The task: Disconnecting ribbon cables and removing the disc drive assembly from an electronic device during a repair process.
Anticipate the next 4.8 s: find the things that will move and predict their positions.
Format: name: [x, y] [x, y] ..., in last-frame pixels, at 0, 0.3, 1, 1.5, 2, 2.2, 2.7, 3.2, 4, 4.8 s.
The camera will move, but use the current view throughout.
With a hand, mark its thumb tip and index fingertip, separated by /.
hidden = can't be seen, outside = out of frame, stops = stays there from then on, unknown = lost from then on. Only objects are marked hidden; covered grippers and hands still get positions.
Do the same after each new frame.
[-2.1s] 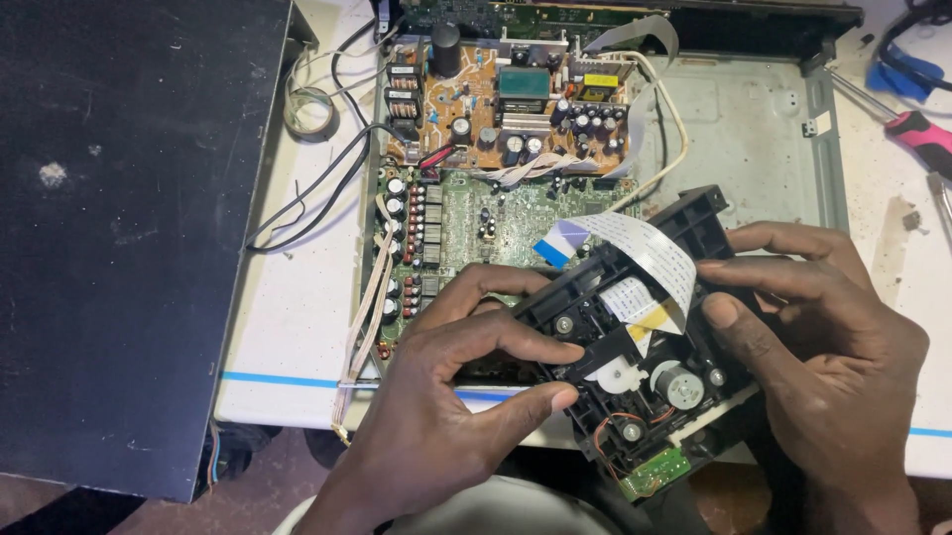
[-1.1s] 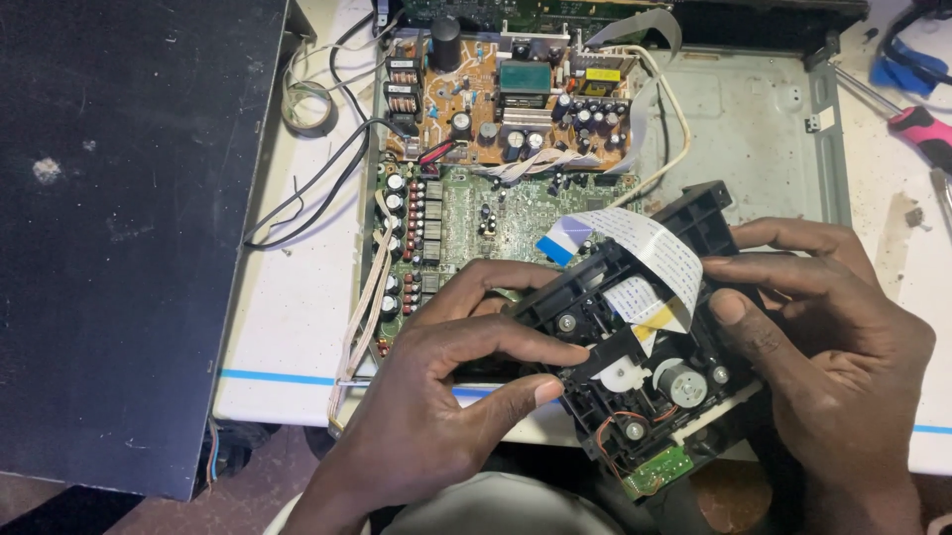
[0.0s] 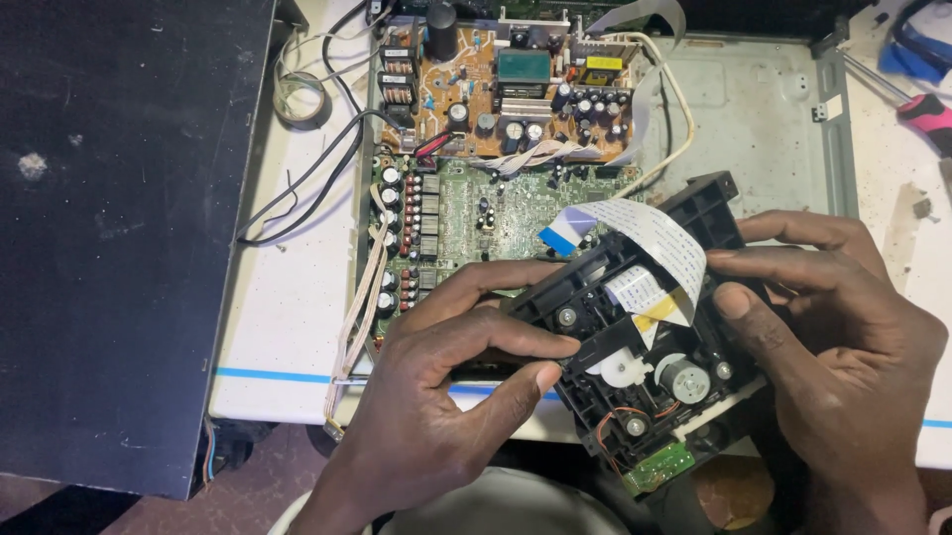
left hand: [548, 363]/[574, 345] [546, 360]/[568, 356] [546, 360]/[556, 361] [544, 362]/[567, 364] [541, 361]/[565, 367] [549, 373]/[565, 358] [562, 375]/[567, 357] [588, 380]/[592, 322] [591, 393]/[592, 333] [557, 379]/[574, 355]

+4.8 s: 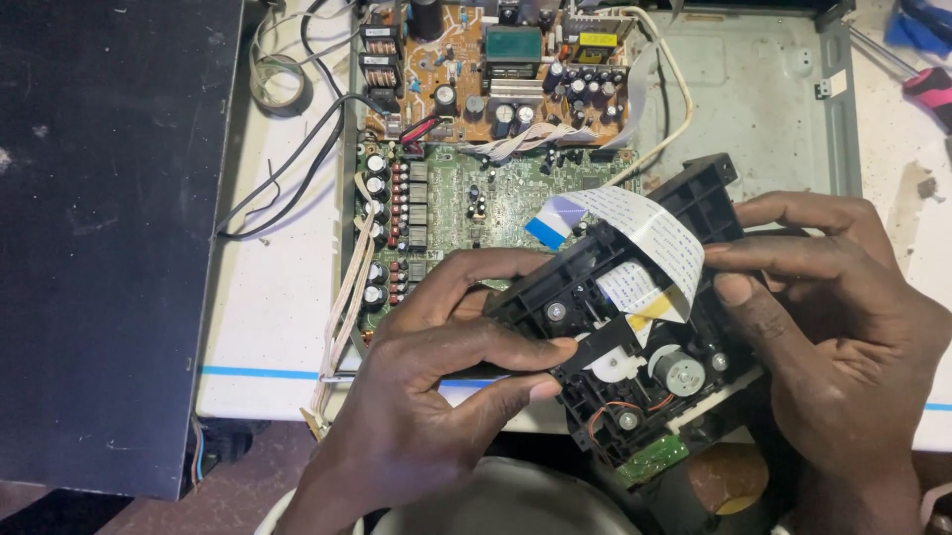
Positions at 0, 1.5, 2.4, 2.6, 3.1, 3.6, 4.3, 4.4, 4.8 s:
black disc drive assembly: [643, 331] [661, 339] [657, 332] [660, 307] [667, 328] hidden outside outside [856, 227]
wide white ribbon cable: [652, 227] [644, 226] [613, 217] [635, 170] [674, 130] hidden hidden hidden hidden
left hand: [553, 377]/[571, 352] [533, 326]/[568, 307] [534, 360]/[559, 292] [541, 430]/[566, 286] outside/[720, 436] outside [849, 56]/[816, 101] [753, 134]/[743, 101] [667, 108]/[662, 107]
right hand: [725, 273]/[725, 252] [896, 377]/[918, 311] [826, 441]/[841, 410] [827, 428]/[839, 403] [842, 412]/[814, 378] outside outside outside outside

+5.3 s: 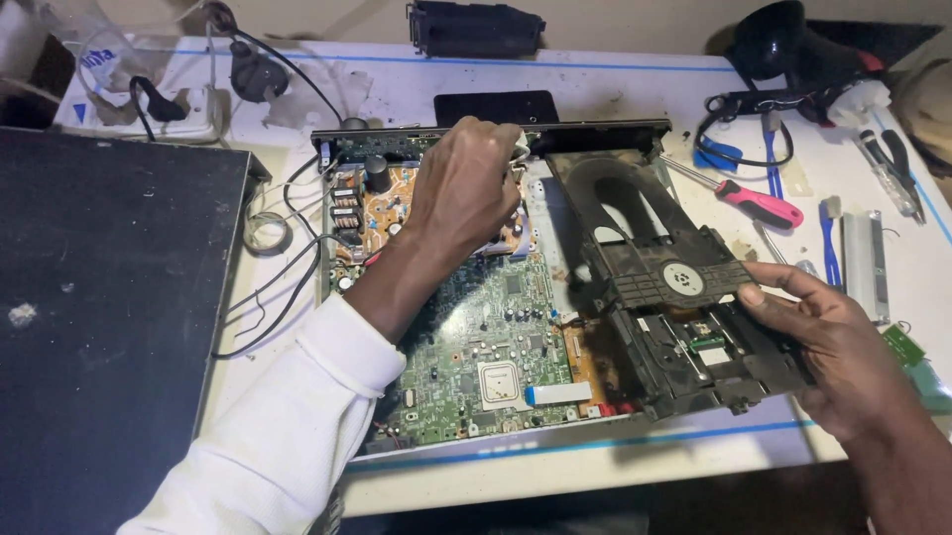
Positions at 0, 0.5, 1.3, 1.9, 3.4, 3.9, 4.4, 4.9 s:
black disc drive assembly: [672, 290] [652, 263] [617, 244] [611, 242] [610, 217] [604, 198] stops
wide white ribbon cable: hidden [696, 383] [658, 356] [643, 356] [646, 324] [645, 288] stops
left hand: [484, 167]/[507, 157] [494, 164]/[508, 149] [581, 219]/[570, 186] [589, 260]/[557, 215] [584, 222]/[560, 201] [550, 210]/[549, 197] [587, 249]/[578, 191] [584, 275]/[575, 240]
right hand: [746, 297]/[737, 270] [717, 268]/[713, 250] [672, 243]/[673, 210] [650, 260]/[648, 219] [672, 234]/[647, 188] [638, 191]/[645, 161] [640, 187]/[640, 160] [649, 185]/[646, 157]

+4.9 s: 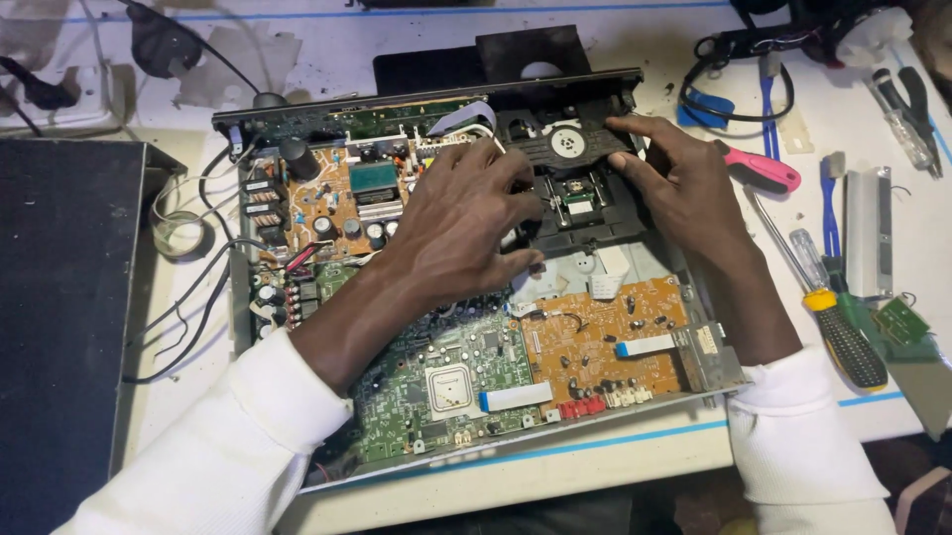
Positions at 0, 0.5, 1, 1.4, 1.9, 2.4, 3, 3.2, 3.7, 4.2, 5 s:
wide white ribbon cable: [608, 272] [606, 272] [604, 273] [602, 274] [604, 283] [569, 292] [543, 348] [562, 371] [624, 319] [653, 284] [620, 282]
left hand: [542, 264]/[532, 224] [537, 255]/[521, 229] [536, 259]/[523, 232] [524, 259]/[524, 230] [527, 257]/[528, 224] [529, 249]/[526, 220] [534, 241]/[527, 212] [539, 234]/[528, 211] stops
right hand: [614, 155]/[612, 120] [638, 178]/[650, 160] [655, 198]/[667, 190] [646, 202]/[657, 188] [627, 306]/[614, 282] [588, 318]/[569, 313] [548, 346]/[539, 341] [570, 371]/[564, 375] [638, 329]/[635, 337] [700, 284]/[707, 291] [610, 268]/[624, 243]

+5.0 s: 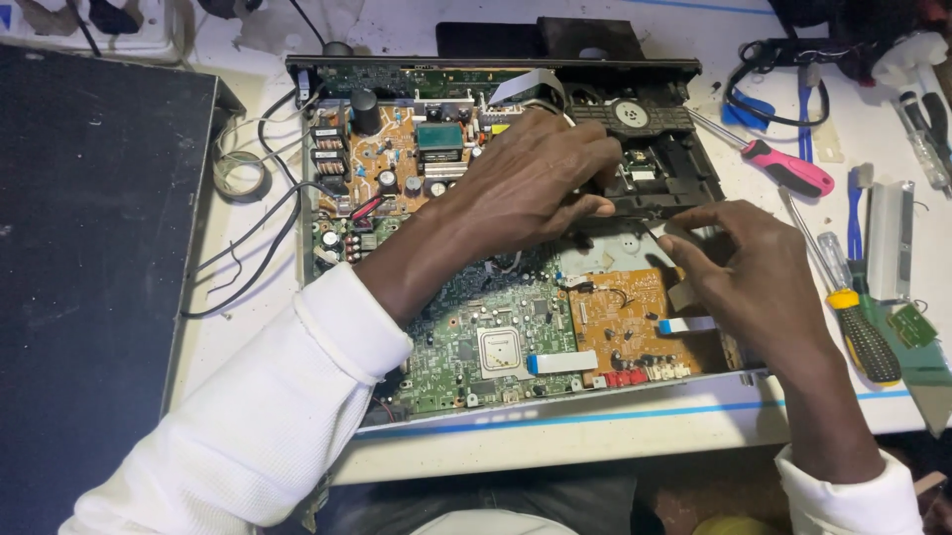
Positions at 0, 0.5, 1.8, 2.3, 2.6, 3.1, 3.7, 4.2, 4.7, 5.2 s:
black disc drive assembly: [637, 146] [639, 145] [628, 156] [633, 144] [637, 140] [637, 144] [631, 145] [632, 148] [630, 159] [628, 165]
wide white ribbon cable: [672, 260] [672, 237] [655, 242] [632, 271] [650, 269] [690, 240] [685, 226] [626, 269] [625, 270] [621, 292]
left hand: [610, 201]/[598, 191] [607, 208]/[596, 184] [594, 232]/[580, 207] [605, 211]/[591, 187] [615, 199]/[598, 180] [615, 197]/[594, 174] [611, 200]/[592, 179] [606, 214]/[592, 191] [597, 233]/[585, 218] [585, 232]/[578, 223]
right hand: [666, 245]/[679, 224] [675, 237]/[688, 218] [668, 264]/[670, 229] [646, 270]/[635, 249] [672, 262]/[663, 242] [693, 240]/[704, 221] [688, 235]/[708, 230] [641, 280]/[638, 257] [638, 285]/[629, 269] [631, 291]/[619, 283]

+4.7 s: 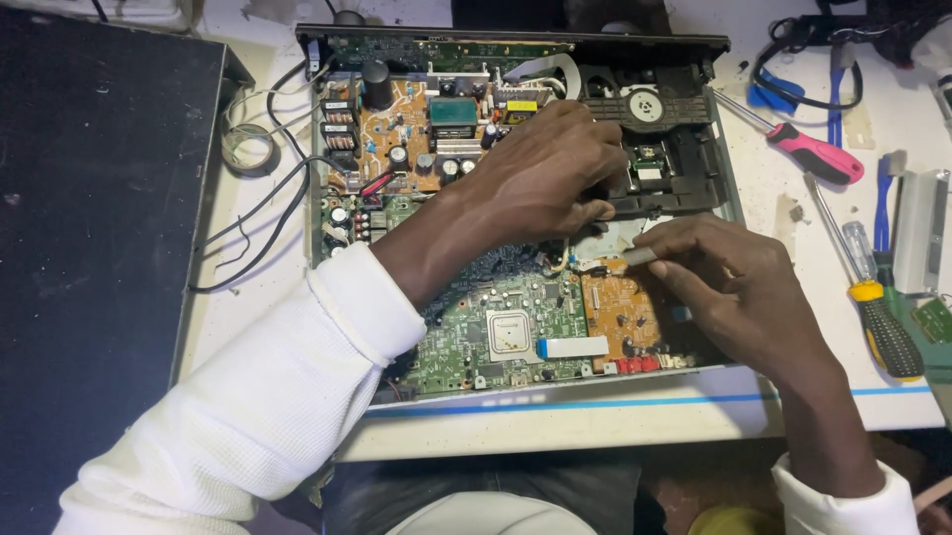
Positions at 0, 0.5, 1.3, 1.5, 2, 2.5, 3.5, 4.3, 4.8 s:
black disc drive assembly: [649, 140] [647, 145] [631, 154] [632, 152] [638, 146] [640, 145] [653, 137] [650, 134] [645, 133]
wide white ribbon cable: [640, 256] [634, 278] [608, 288] [617, 279] [604, 225] [651, 224] [668, 243] stops
left hand: [611, 217]/[599, 201] [598, 216]/[592, 206] [581, 208]/[578, 203] [588, 213]/[579, 206] [553, 173]/[577, 173] [578, 226]/[597, 200] [608, 210]/[603, 181] [527, 102]/[544, 102] [553, 95]/[576, 86]
right hand: [652, 271]/[644, 255] [646, 277]/[633, 269] [608, 282]/[619, 272] [622, 274]/[633, 261] [613, 239]/[609, 212] [655, 254]/[656, 210] [703, 207]/[720, 167] [707, 208]/[721, 182] [703, 206]/[722, 169]

